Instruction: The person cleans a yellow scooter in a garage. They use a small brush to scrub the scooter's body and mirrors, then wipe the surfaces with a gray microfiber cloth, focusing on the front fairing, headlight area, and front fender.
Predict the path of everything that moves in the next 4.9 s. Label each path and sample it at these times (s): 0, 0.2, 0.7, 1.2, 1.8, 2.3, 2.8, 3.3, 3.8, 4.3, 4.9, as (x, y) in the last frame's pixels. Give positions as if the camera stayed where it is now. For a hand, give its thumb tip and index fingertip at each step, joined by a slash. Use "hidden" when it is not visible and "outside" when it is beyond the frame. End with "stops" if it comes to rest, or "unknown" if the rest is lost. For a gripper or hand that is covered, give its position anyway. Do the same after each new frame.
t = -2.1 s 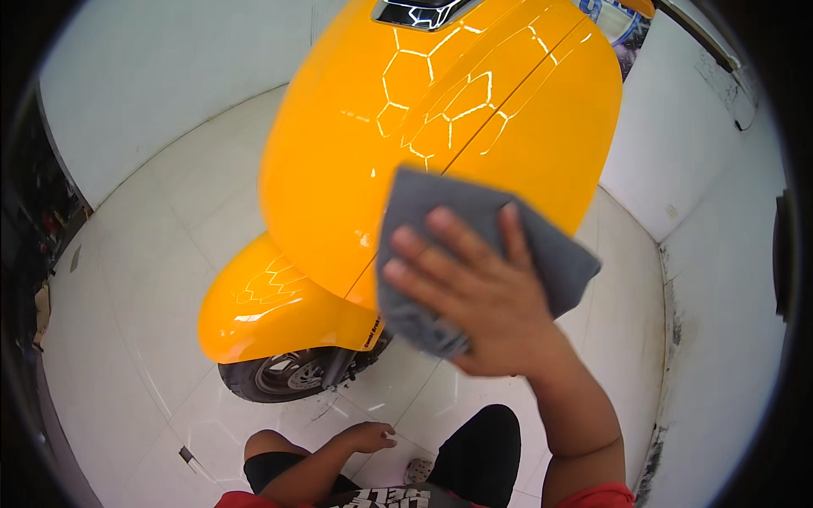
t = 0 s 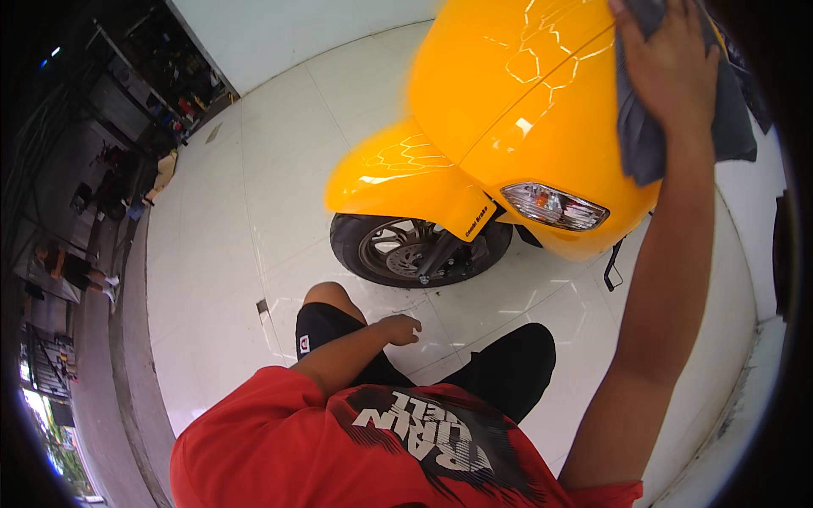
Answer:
gray microfiber cloth: (673, 102) (549, 148) (570, 109) (534, 164) (646, 78) (707, 50) (647, 114) (584, 232) (603, 166) (543, 251) (536, 258)
scooter front wheel with yellow fender: (413, 231) (413, 231) (413, 231) (413, 231) (413, 231) (413, 231) (413, 231) (406, 230) (390, 234) (377, 226) (369, 238)
left hand: (415, 342)/(418, 331) (421, 335)/(424, 323) (439, 336)/(441, 326) (452, 340)/(456, 329) (462, 346)/(465, 334) (456, 344)/(460, 332) (357, 266)/(351, 269) (346, 228)/(338, 204) (335, 219)/(330, 203) (312, 210)/(310, 201) (308, 217)/(305, 206)
right hand: (596, 21)/outside (496, 168)/(488, 112) (520, 124)/(509, 70) (515, 216)/(485, 174) (575, 32)/outside unknown

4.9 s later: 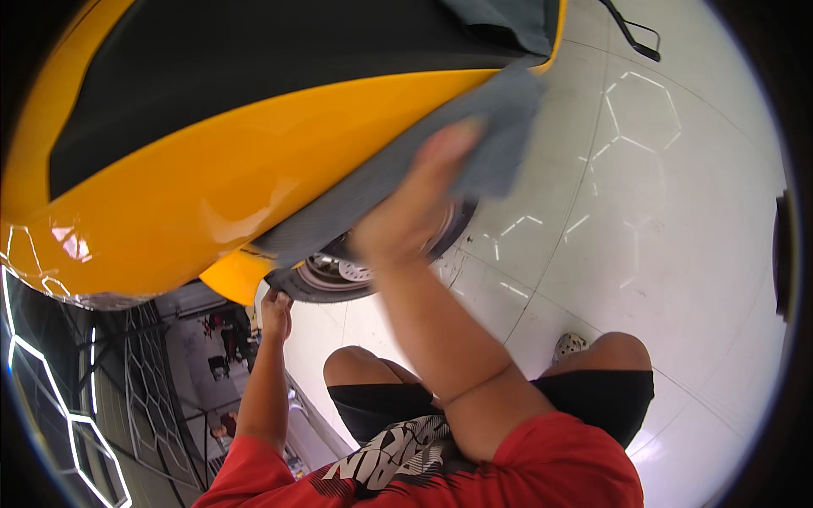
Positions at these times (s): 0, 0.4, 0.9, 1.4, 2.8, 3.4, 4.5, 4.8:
gray microfiber cloth: (426, 159) (411, 165) (416, 176) (382, 168) (499, 241) (387, 123) (272, 253) (272, 287)
scooter front wheel with yellow fender: (328, 269) (316, 266) (323, 233) (338, 226) (337, 222) (332, 225) (322, 256) (324, 250)
left hand: (282, 293)/(285, 278) (288, 292)/(289, 278) (292, 280)/(287, 252) (290, 263)/(295, 232) (292, 269)/(292, 244) (290, 276)/(290, 252) (340, 309)/(321, 283) (334, 313)/(327, 285)
right hand: (508, 86)/(515, 71) (498, 97)/(491, 47) (426, 169)/(427, 129) (351, 201)/(339, 152) (571, 242)/(530, 204) (339, 99)/(363, 66) (256, 293)/(261, 213) (273, 334)/(242, 289)

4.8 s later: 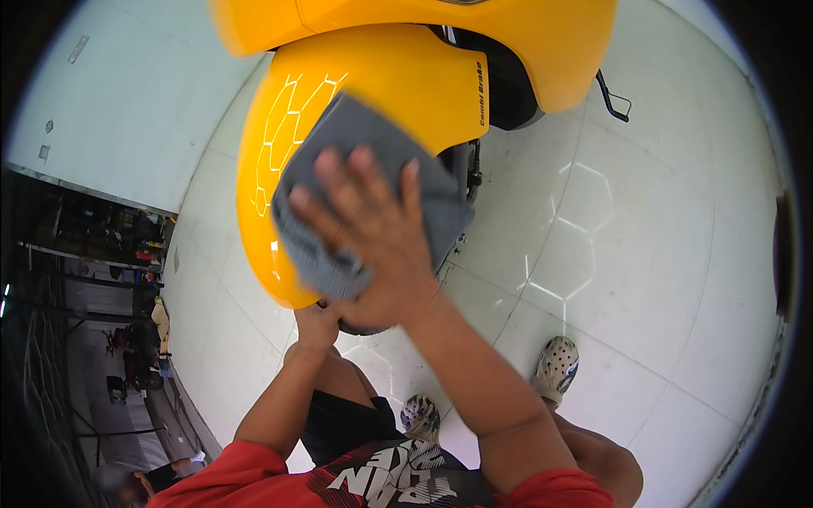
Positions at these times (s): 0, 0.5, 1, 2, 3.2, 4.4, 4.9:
gray microfiber cloth: (366, 190) (376, 203) (353, 289) (504, 123) (363, 109) (382, 107) (404, 126)
scooter front wheel with yellow fender: (356, 216) (350, 224) (392, 192) (407, 209) (418, 224) (437, 223) (435, 226)
left hand: (340, 296)/(328, 269) (371, 293)/(347, 269) (380, 283)/(360, 265) (388, 296)/(380, 259) (440, 316)/(416, 274) (465, 315)/(430, 276) (475, 318)/(442, 273)
right hand: (317, 271)/(321, 183) (339, 262)/(360, 167) (326, 339)/(302, 281) (478, 77)/(477, 68) (331, 147)/(314, 89) (349, 164)/(343, 125) (374, 179)/(355, 125)

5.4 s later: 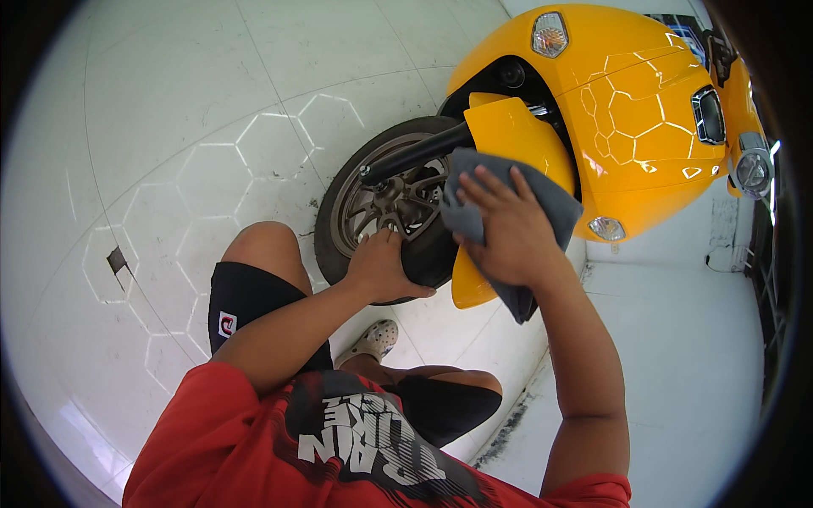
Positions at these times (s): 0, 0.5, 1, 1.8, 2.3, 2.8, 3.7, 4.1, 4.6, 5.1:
gray microfiber cloth: (511, 222) (487, 267) (521, 162) (470, 258) (511, 241) (509, 241) (514, 211) (493, 272) (537, 258) (622, 263)
scooter front wheel with yellow fender: (417, 206) (422, 207) (443, 213) (488, 217) (468, 223) (474, 226) (429, 219) (433, 204) (425, 203) (423, 204)
left hand: (427, 293)/(396, 242) (422, 288)/(396, 239) (413, 285)/(386, 235) (387, 263)/(383, 224) (374, 271)/(369, 228) (382, 282)/(380, 234) (407, 293)/(381, 243) (417, 300)/(391, 245) (422, 303)/(395, 252) (424, 303)/(397, 250)
right hand: (466, 221)/(469, 180) (438, 297)/(447, 254) (488, 136)/(506, 114) (430, 270)/(456, 235) (533, 234)/(507, 214) (542, 229)/(506, 204) (475, 184)/(500, 151) (455, 288)/(491, 246) (541, 226)/(554, 218) (593, 268)/(632, 242)

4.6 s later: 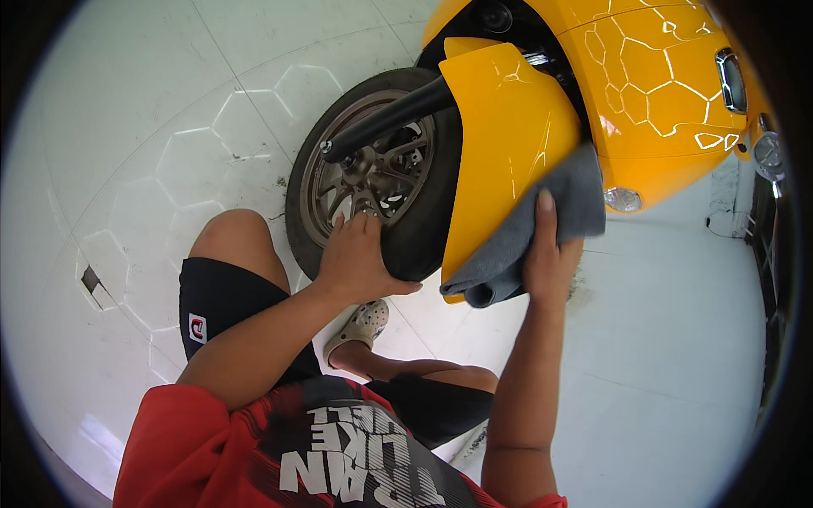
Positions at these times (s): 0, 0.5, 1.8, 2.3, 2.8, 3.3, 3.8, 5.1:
gray microfiber cloth: (540, 229) (638, 233) (694, 117) (623, 124) (703, 129) (656, 89) (696, 103) (691, 56)
scooter front wheel with yellow fender: (400, 171) (397, 172) (453, 175) (472, 194) stops
left hand: (409, 285)/(374, 229) (412, 286)/(376, 227) (376, 237)/(356, 205) (150, 320)/(126, 298) (273, 403)/(197, 354) (324, 479)/(272, 441) (312, 488)/(263, 452) unknown
right hand: (544, 191)/(557, 179) (605, 238)/(649, 208) (670, 74)/(696, 61) (580, 140)/(589, 79) (675, 103)/(692, 66) (626, 85)/(645, 43) (676, 67)/(690, 45) (672, 20)/(688, 34)

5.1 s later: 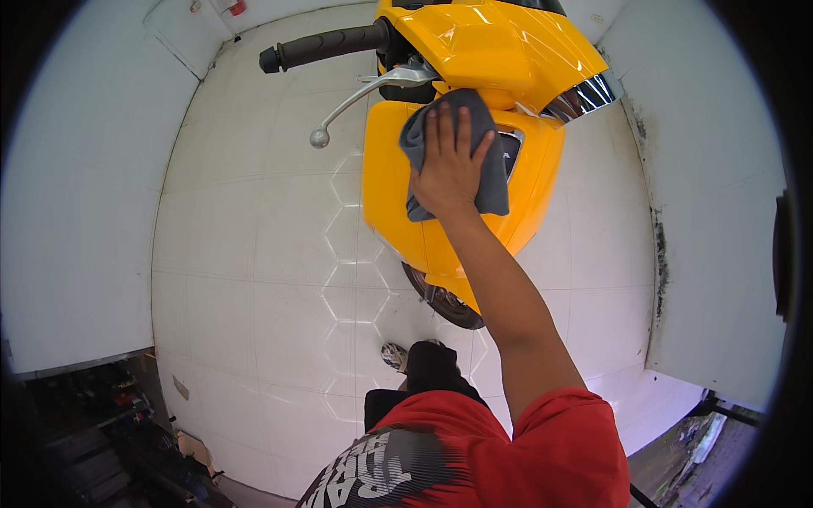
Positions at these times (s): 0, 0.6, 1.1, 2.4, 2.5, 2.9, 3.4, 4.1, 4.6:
gray microfiber cloth: (455, 152) (405, 156) (401, 137) (448, 187) (445, 219) (489, 204) (450, 205) (441, 196) (423, 194)
left hand: (357, 419)/(365, 409) (210, 324)/(251, 337) (329, 57)/outside (326, 19)/(338, 11) (325, 22)/(338, 12) (318, 21)/(329, 13) (317, 14)/(328, 4) (341, 28)/(365, 12) (290, 31)/(305, 26)
right hand: (422, 159)/(434, 119) (376, 156)/(378, 122) (363, 124)/(395, 96) (425, 157)/(468, 172) (425, 188)/(462, 200) (479, 179)/(507, 184) (432, 176)/(470, 189) (446, 169)/(473, 197) (448, 172)/(472, 213)

